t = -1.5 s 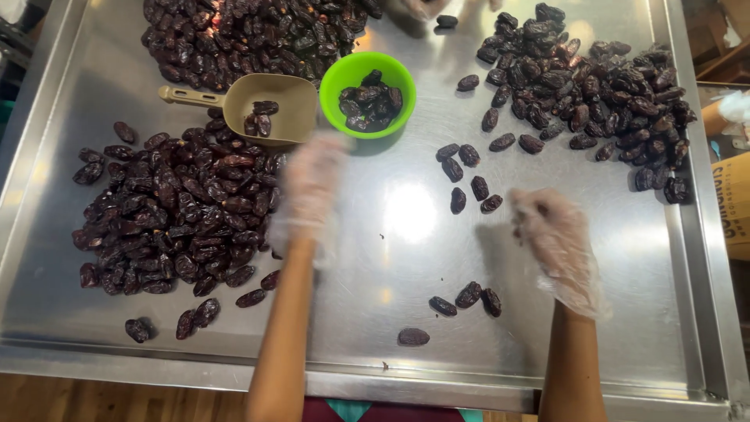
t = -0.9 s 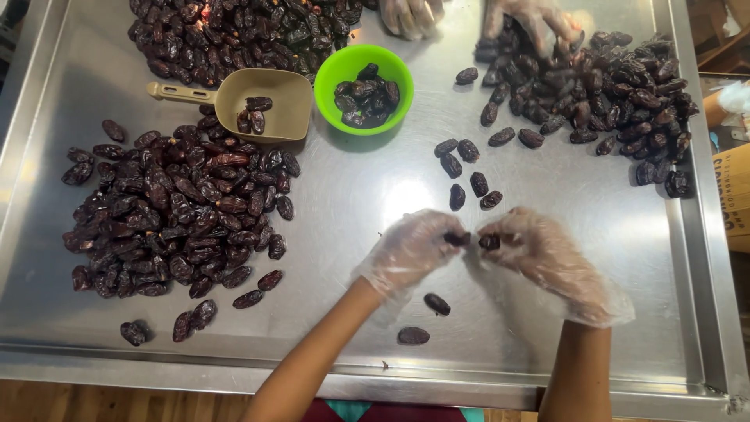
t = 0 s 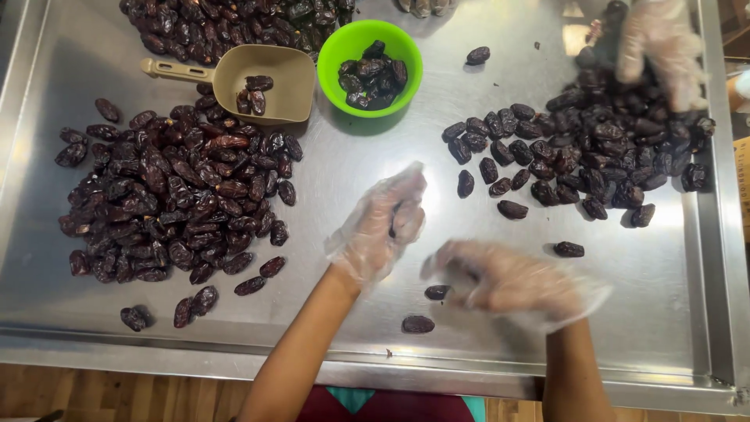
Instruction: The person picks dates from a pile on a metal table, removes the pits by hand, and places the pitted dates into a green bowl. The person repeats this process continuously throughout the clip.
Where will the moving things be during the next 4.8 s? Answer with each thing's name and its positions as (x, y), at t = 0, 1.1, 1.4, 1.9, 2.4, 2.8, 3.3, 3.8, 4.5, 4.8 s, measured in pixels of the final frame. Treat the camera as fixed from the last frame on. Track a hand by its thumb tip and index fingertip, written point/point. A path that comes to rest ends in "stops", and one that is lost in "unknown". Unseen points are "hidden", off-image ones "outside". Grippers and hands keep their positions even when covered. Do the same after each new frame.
dark oval date: (417, 324) (467, 229) (462, 226) (458, 211) (457, 209) (453, 220) hidden hidden hidden hidden
dark slender date: (438, 292) (526, 201) (509, 204) (505, 207) (498, 210) hidden hidden hidden hidden hidden
left hand: (423, 177)/(429, 191) (488, 252)/(488, 225) (456, 221)/(478, 214) (438, 181)/(476, 198) (446, 202)/(468, 193) (452, 199)/(472, 208) (236, 134)/(236, 133) (127, 149)/(123, 144) (356, 141)/(353, 141) (432, 211)/(428, 210)
right hand: (454, 293)/(430, 272) (531, 178)/(515, 194) (512, 182)/(500, 195) (508, 184)/(498, 193) (503, 186)/(498, 196) (481, 212)/(465, 215) (421, 235)/(415, 209) (496, 170)/(490, 183) (491, 180)/(487, 182) (537, 153)/(521, 162)

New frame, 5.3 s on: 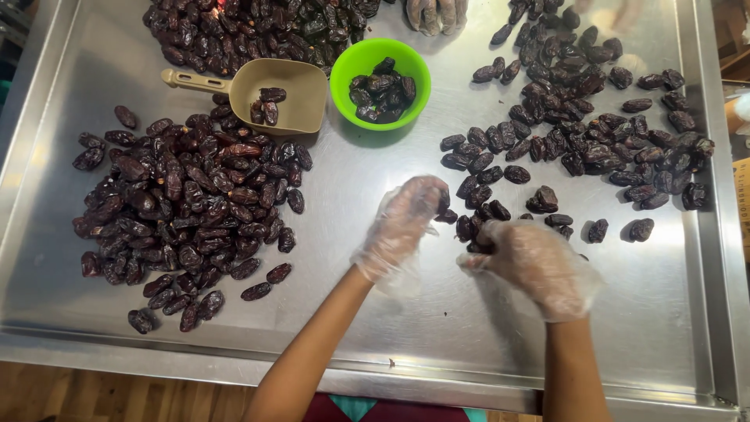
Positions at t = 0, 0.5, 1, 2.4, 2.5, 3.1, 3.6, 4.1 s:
handful of dark dates: (427, 202) (419, 188) (411, 215) (430, 205) (433, 214) (434, 190) (435, 190) (431, 183)
handful of dark dates: hidden (521, 220) (496, 218) (483, 215) (486, 217) (508, 223) (510, 224) (518, 220)
left hand: (440, 195)/(446, 186) (411, 175)/(427, 170) (407, 168)/(429, 202) (426, 235)/(409, 206) (408, 260)/(391, 222) (425, 198)/(440, 185) (435, 205)/(443, 191) (450, 190)/(446, 159)
right hand: (470, 269)/(482, 249) (517, 214)/(509, 202) (470, 225)/(467, 197) (459, 222)/(465, 203) (468, 225)/(473, 201) (504, 212)/(489, 190) (521, 192)/(485, 204) (529, 215)/(512, 188)

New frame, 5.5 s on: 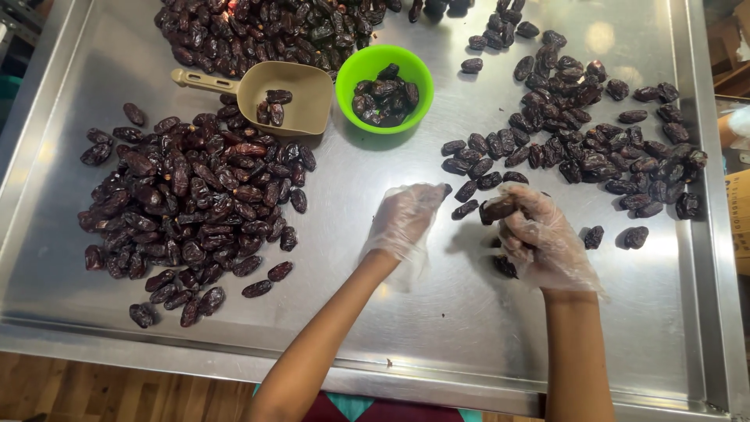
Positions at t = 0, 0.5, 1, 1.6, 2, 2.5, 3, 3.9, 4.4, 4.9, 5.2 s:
handful of dark dates: (436, 193) (429, 215) (434, 219) (423, 207) (427, 221) (427, 220) (428, 219) (461, 250) (457, 248) (441, 253) (446, 252)
handful of dark dates: (504, 213) (514, 216) (503, 214) (515, 216) (524, 218) (534, 220) (488, 220) (512, 222) (470, 230) hidden hidden
left hand: (444, 196)/(441, 199) (438, 177)/(449, 202) (487, 209)/(474, 204) (423, 175)/(441, 170) (439, 200)/(451, 190) (438, 196)/(451, 192) (443, 191)/(450, 192) (466, 212)/(481, 225) (459, 206)/(479, 226) (458, 214)/(468, 228) (458, 224)/(473, 223)
right hand: (508, 217)/(508, 189) (514, 217)/(519, 199) (485, 224)/(485, 200) (462, 203)/(472, 209) (536, 202)/(512, 193) (552, 190)/(525, 192) (472, 226)/(481, 213) (487, 211)/(503, 201) (454, 232)/(460, 216) (434, 246)/(442, 234) (436, 247)/(442, 234)

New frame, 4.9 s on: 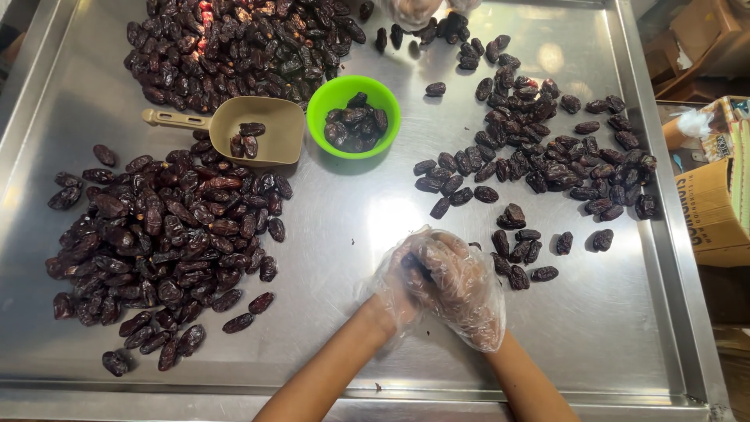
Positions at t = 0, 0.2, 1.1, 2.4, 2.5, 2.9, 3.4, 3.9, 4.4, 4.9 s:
handful of dark dates: (416, 267) (422, 266) (411, 253) hidden hidden hidden hidden hidden hidden hidden
small cluster of dates: (516, 247) (516, 247) hidden (475, 255) (460, 257) stops
handful of dark dates: hidden hidden hidden hidden hidden hidden (446, 240) (426, 256) stops
left hand: (430, 228)/(440, 241) (430, 237)/(445, 236) (396, 212)/(422, 218) (201, 165)/(158, 171) (303, 173)/(293, 170) (456, 272)/(449, 276) (449, 234)/(454, 220) (445, 228)/(441, 237) (479, 307)/(480, 293) (463, 256)/(468, 245)
right hand: (408, 261)/(414, 248) (409, 262)/(413, 249) (493, 241)/(472, 237) (498, 230)/(506, 218) (478, 217)/(472, 209) (492, 234)/(503, 239) (480, 239)/(477, 227) (483, 278)/(490, 279) (508, 246)/(505, 239) (546, 217)/(530, 226)

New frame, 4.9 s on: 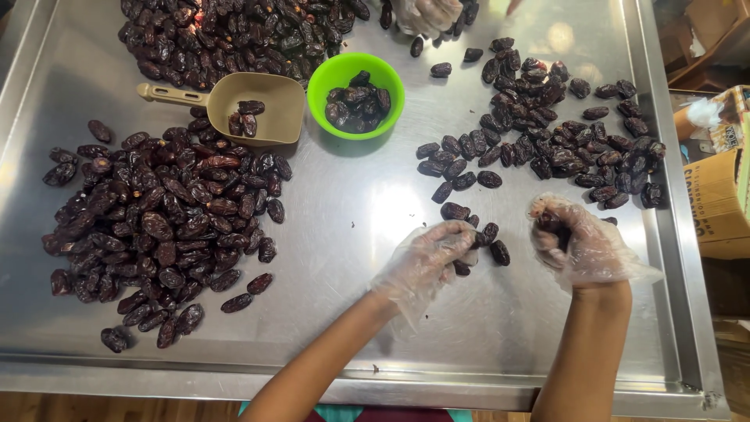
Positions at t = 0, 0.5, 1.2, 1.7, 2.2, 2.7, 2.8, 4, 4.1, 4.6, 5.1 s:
handful of dark dates: (435, 244) (437, 246) (438, 239) (430, 246) (426, 233) (427, 237) (427, 237) hidden hidden (438, 244) (423, 231)
handful of dark dates: (553, 226) (540, 225) (523, 224) (501, 221) (471, 226) (456, 231) (452, 230) (546, 217) (537, 213) (512, 218) (512, 220)
left hand: (468, 243)/(472, 232) (442, 208)/(471, 225) (443, 203)/(457, 209) (446, 210)/(452, 226) (457, 224)/(449, 217) (450, 228)/(446, 226) (439, 235)/(437, 237) (461, 280)/(463, 266) (456, 282)/(457, 264) (458, 210)/(459, 202) (425, 198)/(435, 201)
right hand: (555, 205)/(537, 214) (489, 273)/(501, 261) (499, 237)/(506, 214) (476, 232)/(479, 207) (457, 229)/(452, 210) (448, 240)/(444, 219) (449, 239)/(442, 220) (544, 200)/(544, 191) (521, 205)/(526, 191) (479, 231)/(485, 210) (477, 229)/(493, 205)

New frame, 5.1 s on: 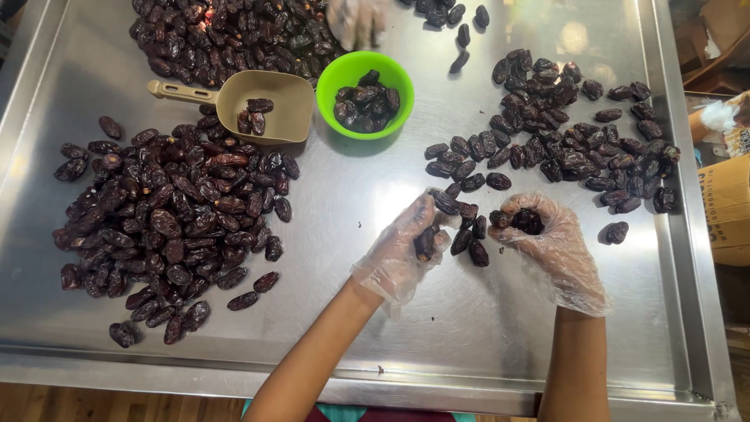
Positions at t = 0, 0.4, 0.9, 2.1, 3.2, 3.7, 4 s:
handful of dark dates: (430, 231) (426, 234) (432, 239) (449, 237) (449, 237) (436, 228) (431, 227)
handful of dark dates: (520, 220) (518, 224) (517, 225) (482, 229) (495, 237) (494, 235) (488, 235)
left hand: (433, 198)/(443, 200) (428, 192)/(439, 209) (440, 205)/(453, 207) (465, 253)/(456, 230) (478, 235)/(464, 187) (437, 197)/(449, 203) (432, 193)/(443, 201)
right hand: (485, 230)/(501, 205) (483, 234)/(497, 209) (481, 237)/(496, 214) (474, 241)/(479, 242) (491, 214)/(480, 211) (491, 210)/(481, 210) (485, 209)/(476, 211)

